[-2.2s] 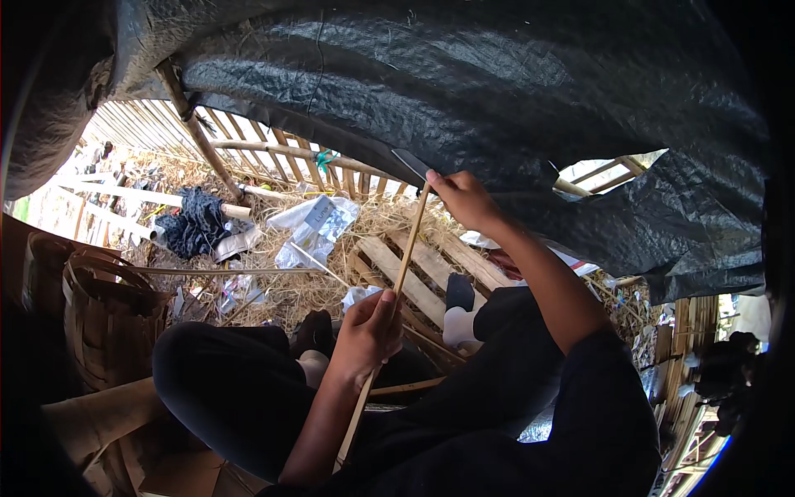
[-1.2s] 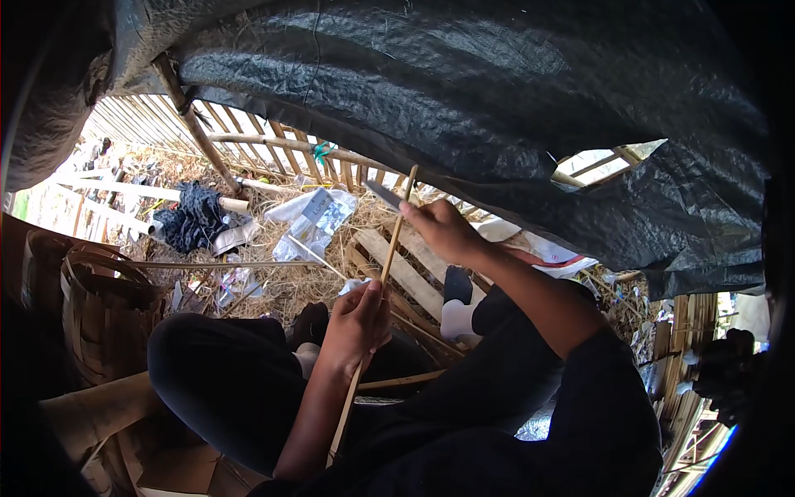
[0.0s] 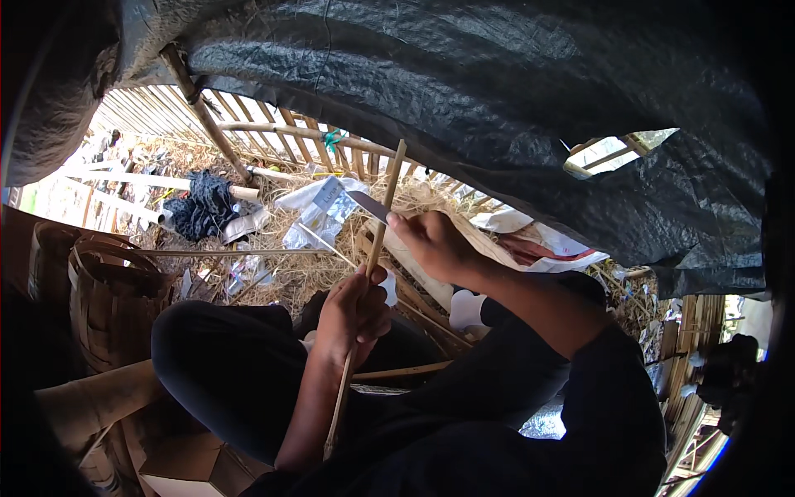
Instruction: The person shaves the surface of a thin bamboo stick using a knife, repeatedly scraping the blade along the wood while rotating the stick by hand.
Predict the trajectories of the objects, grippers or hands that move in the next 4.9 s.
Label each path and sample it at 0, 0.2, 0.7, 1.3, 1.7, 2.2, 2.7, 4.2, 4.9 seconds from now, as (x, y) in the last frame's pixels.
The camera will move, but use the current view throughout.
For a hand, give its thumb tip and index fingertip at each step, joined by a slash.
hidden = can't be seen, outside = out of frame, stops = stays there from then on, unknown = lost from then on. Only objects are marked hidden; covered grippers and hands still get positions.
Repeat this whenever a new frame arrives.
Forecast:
knife with pink handle: (393, 220) (390, 216) (397, 205) (396, 205) (385, 207) (386, 215) (384, 227) (396, 192) (382, 211)
right hand: (398, 199)/(425, 235) (390, 207)/(421, 241) (391, 209)/(425, 245) (394, 203)/(428, 234) (395, 192)/(431, 225) (387, 198)/(430, 233) (382, 209)/(418, 240) (383, 208)/(417, 243) (384, 200)/(421, 237)

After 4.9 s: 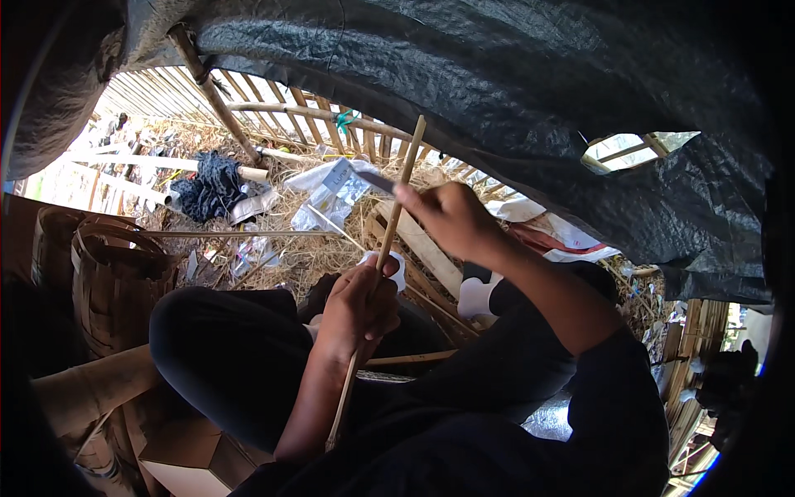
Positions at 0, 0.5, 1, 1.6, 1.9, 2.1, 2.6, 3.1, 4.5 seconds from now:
knife with pink handle: (402, 193) (407, 194) (398, 202) (418, 175) (422, 172) (412, 181) (408, 188) (392, 212) (388, 208)
right hand: (406, 180)/(441, 222) (408, 186)/(439, 223) (405, 186)/(441, 230) (406, 182)/(436, 227) (407, 182)/(441, 229) (408, 180)/(443, 222) (409, 181)/(442, 220) (402, 190)/(442, 229) (395, 193)/(433, 231)

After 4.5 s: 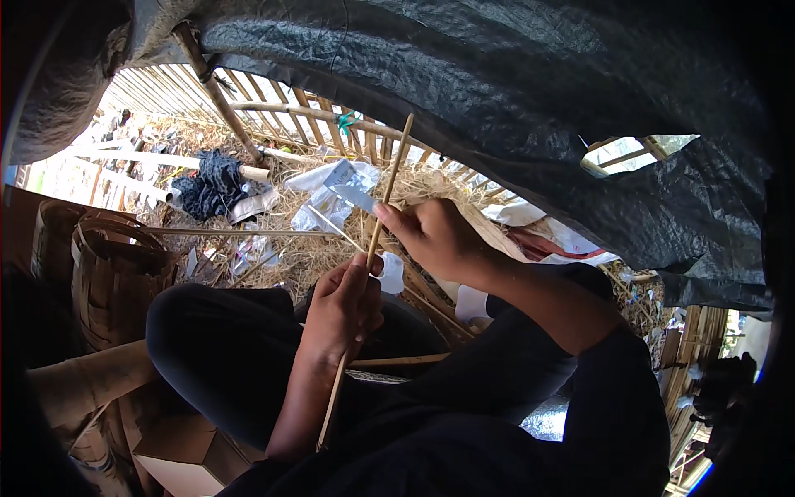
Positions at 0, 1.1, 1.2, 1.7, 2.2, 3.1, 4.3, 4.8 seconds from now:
thin bamboo stick: (368, 266) (367, 270) (367, 268) (367, 271) (365, 271) (369, 271) (386, 270) (367, 287)
knife with pink handle: (380, 210) (398, 170) (381, 214) (368, 236) (378, 206) (369, 237) (463, 104) (418, 127)
left hand: (361, 251)/(382, 269) (351, 255)/(374, 269) (355, 253)/(379, 267) (351, 258)/(377, 270) (354, 256)/(377, 269) (354, 256)/(378, 270) (378, 254)/(412, 266) (368, 231)/(385, 240)
right hand: (386, 194)/(425, 233) (384, 184)/(428, 224) (384, 200)/(428, 235) (373, 218)/(416, 253) (383, 190)/(430, 231) (377, 214)/(422, 247) (454, 93)/(449, 123) (418, 124)/(430, 142)

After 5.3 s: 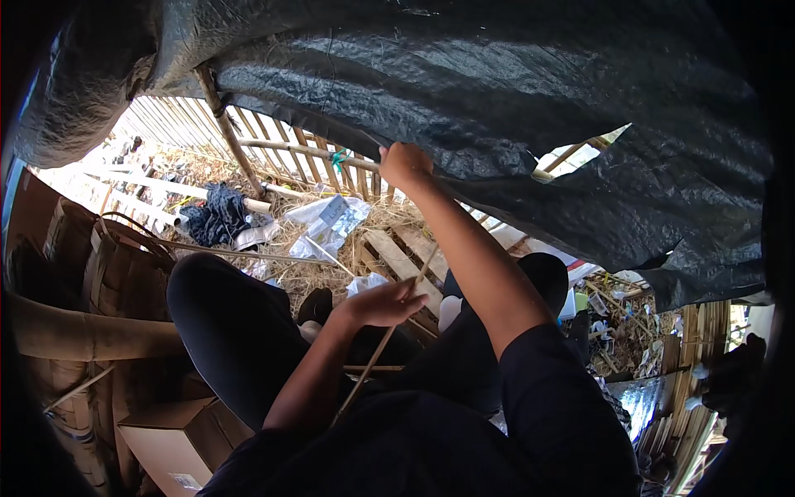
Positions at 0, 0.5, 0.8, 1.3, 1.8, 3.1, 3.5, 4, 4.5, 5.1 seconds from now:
thin bamboo stick: (395, 321) (422, 351) (422, 351) (422, 351) (422, 351) (422, 351) (422, 351) (422, 351) (422, 351) (368, 265)
knife with pink handle: (388, 152) hidden hidden hidden hidden hidden hidden hidden (416, 190) (452, 139)
left hand: (424, 296)/(410, 291) (458, 326)/(493, 300) (404, 247)/(409, 226) (421, 246)/(427, 219) (425, 272)/(436, 241) (448, 295)/(471, 258) (449, 288)/(458, 266) (427, 267)/(437, 256) (410, 269)/(405, 284) (359, 232)/(378, 233)
right hand: (382, 150)/(394, 162) (387, 220)/(391, 220) (370, 222)/(379, 224) (394, 227)/(395, 218) (375, 251)/(374, 221) (396, 215)/(404, 208) (394, 232)/(394, 218) (386, 246)/(388, 241) (412, 196)/(431, 199) (459, 123)/(442, 147)

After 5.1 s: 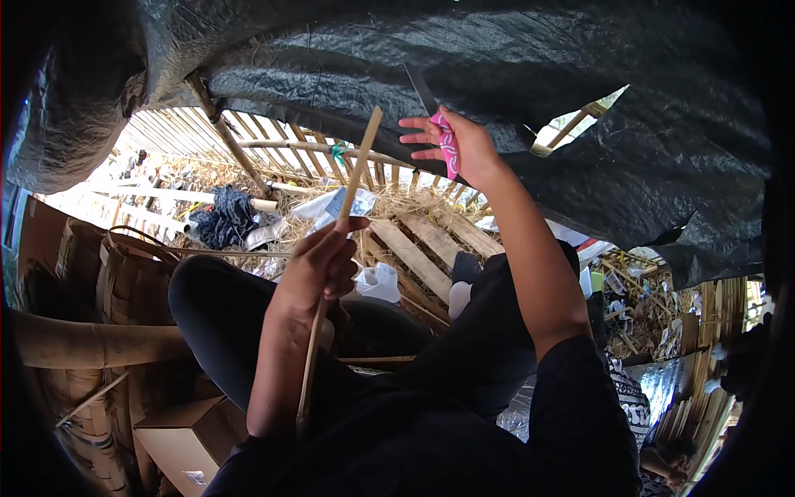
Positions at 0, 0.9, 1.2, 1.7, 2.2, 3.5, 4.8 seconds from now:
thin bamboo stick: (332, 258) (252, 242) (273, 227) (306, 213) (304, 220) stops
knife with pink handle: (437, 119) (373, 159) (359, 169) (361, 195) (349, 211) (356, 205) (354, 192)
left hand: (343, 224)/(364, 224) (283, 210)/(311, 231) (300, 211)/(319, 243) (315, 208)/(329, 248) (311, 219)/(325, 256) stops
right hand: (443, 103)/(427, 129) (364, 164)/(350, 177) (349, 152)/(370, 181) (359, 176)/(381, 199) (346, 190)/(369, 211) (357, 179)/(378, 205) (352, 170)/(372, 195)

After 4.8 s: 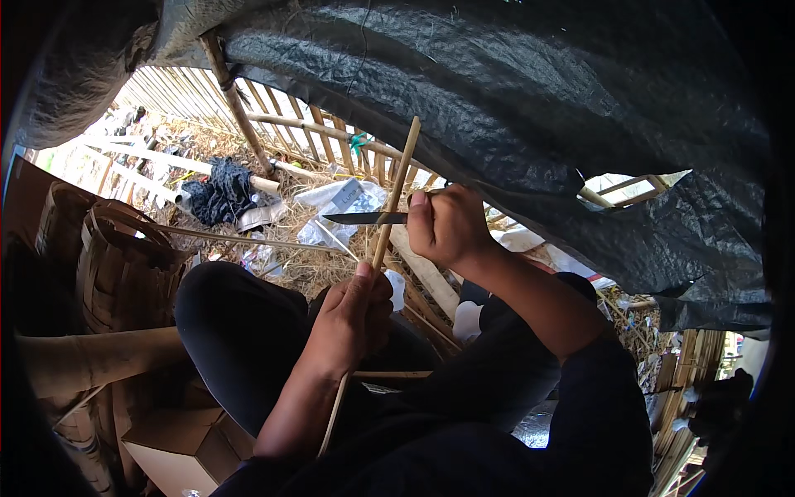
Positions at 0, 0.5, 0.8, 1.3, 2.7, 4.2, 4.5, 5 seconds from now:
thin bamboo stick: (374, 273) (358, 273) (368, 278) (381, 286) (373, 276) (364, 274) (396, 280) (373, 275)
knife with pink handle: (407, 219) (481, 129) (407, 229) (477, 129) (418, 219) (396, 229) (485, 118) (413, 231)
left hand: (365, 257)/(373, 299) (353, 259)/(357, 305) (365, 262)/(370, 307) (373, 277)/(380, 314) (367, 264)/(369, 312) (353, 257)/(357, 302) (379, 268)/(375, 318) (361, 261)/(368, 305)
right hand: (411, 194)/(427, 224) (485, 123)/(483, 145) (413, 204)/(431, 233) (476, 120)/(474, 137) (424, 194)/(438, 222) (402, 208)/(419, 228) (491, 107)/(489, 129) (414, 207)/(428, 233)

